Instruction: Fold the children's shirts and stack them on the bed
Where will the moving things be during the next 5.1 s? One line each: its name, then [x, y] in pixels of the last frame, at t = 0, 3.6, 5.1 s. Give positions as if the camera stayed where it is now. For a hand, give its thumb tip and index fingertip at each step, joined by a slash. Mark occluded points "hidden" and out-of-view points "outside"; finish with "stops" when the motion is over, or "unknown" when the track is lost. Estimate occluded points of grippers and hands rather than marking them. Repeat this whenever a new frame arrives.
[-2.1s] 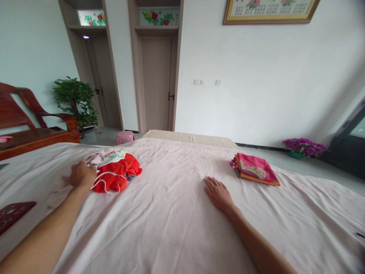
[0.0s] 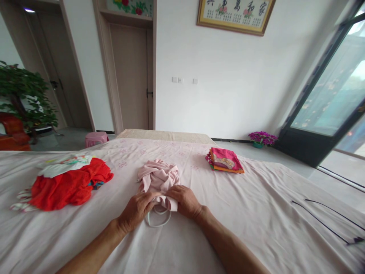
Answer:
pink children's T-shirt with butterfly print: [159, 184] [162, 173] [163, 134]
left hand: [155, 201]/[162, 195] [130, 172]/[130, 168] [118, 133]/[118, 130]
right hand: [169, 201]/[165, 195] [186, 169]/[186, 169] [208, 137]/[201, 131]

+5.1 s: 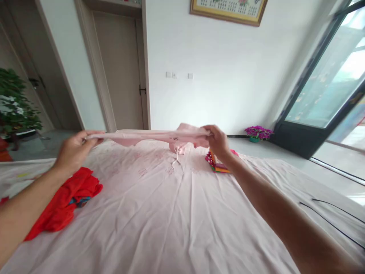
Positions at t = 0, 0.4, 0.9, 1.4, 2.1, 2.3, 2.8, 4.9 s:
pink children's T-shirt with butterfly print: [157, 138] [158, 170] [157, 177] [160, 180] [163, 180] [165, 180] [160, 184] [155, 177]
left hand: [100, 139]/[102, 135] [111, 198]/[115, 194] [102, 202]/[108, 199] [154, 226]/[165, 209] [159, 206]/[164, 202] [119, 192]/[118, 186] [98, 209]/[104, 202] unknown
right hand: [210, 139]/[201, 131] [203, 194]/[194, 183] [209, 217]/[196, 218] [204, 178]/[205, 174] [212, 179]/[209, 173] [219, 188]/[214, 183] [220, 206]/[211, 207] [203, 183]/[206, 186]

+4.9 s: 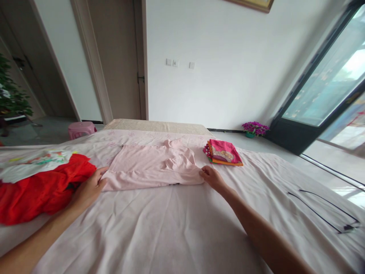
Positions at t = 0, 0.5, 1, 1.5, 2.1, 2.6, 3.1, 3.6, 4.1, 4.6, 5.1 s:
pink children's T-shirt with butterfly print: [154, 166] [153, 177] [153, 177] [151, 179] [150, 179] [150, 178] [153, 177] [153, 177] [150, 178] stops
right hand: [201, 173]/[203, 175] [211, 182]/[214, 186] [190, 164]/[190, 165] [190, 166]/[191, 167] [193, 163]/[193, 166] [181, 172]/[180, 166] [183, 173]/[184, 164] [176, 178]/[179, 166] [193, 191]/[192, 177] [194, 160]/[191, 157] [180, 148]/[182, 144]

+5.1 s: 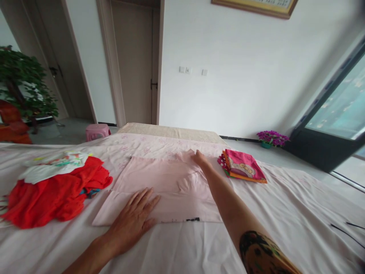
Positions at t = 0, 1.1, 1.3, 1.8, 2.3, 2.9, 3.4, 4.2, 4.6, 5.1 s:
pink children's T-shirt with butterfly print: [161, 187] [159, 195] [159, 194] [160, 200] [161, 201] [169, 199] stops
left hand: [153, 220]/[160, 198] [130, 164]/[135, 160] [134, 162]/[135, 163] [124, 186]/[132, 182] [125, 191]/[128, 190] [176, 216]/[180, 205] [178, 200]/[186, 201] [180, 197]/[179, 187] [184, 195]/[187, 187] [181, 184]/[183, 180]
right hand: [193, 157]/[195, 153] [199, 194]/[193, 195] [205, 185]/[200, 184] [215, 202]/[204, 194] [213, 202]/[210, 200] [222, 188]/[215, 181] [215, 177]/[214, 171] [218, 185]/[216, 181] [216, 189]/[213, 176] [219, 178]/[216, 170]

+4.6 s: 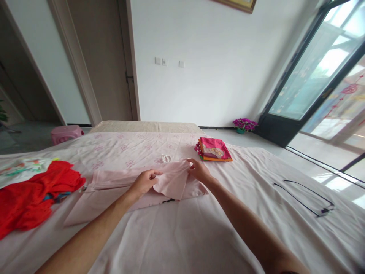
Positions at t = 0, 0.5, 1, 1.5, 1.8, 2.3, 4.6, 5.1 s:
pink children's T-shirt with butterfly print: [143, 189] [143, 188] [142, 188] [136, 189] [136, 190] [138, 189] [143, 188] [160, 185]
left hand: [159, 181]/[163, 174] [154, 171]/[157, 167] [156, 194]/[164, 190] [101, 188]/[111, 182] [86, 190]/[97, 188] [124, 178]/[128, 176] [100, 190]/[94, 192] [143, 171]/[139, 166]
right hand: [190, 171]/[187, 161] [190, 162]/[189, 155] [190, 168]/[188, 162] [179, 184]/[172, 179] [172, 191]/[164, 195] [168, 192]/[161, 194] [159, 189]/[157, 176] [163, 186]/[160, 177]

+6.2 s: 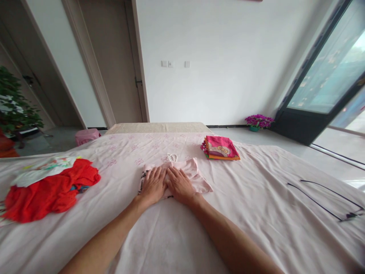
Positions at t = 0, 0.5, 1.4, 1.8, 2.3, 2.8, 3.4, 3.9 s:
pink children's T-shirt with butterfly print: [173, 180] [170, 180] [163, 182] [166, 180] [167, 182] [165, 179] [156, 181] [149, 192]
right hand: [168, 181]/[166, 169] [170, 181]/[168, 169] [181, 160]/[172, 164] [178, 170]/[177, 169] [183, 174]/[184, 162] [183, 171]/[185, 158] [178, 179]/[166, 167] [170, 173]/[173, 171]

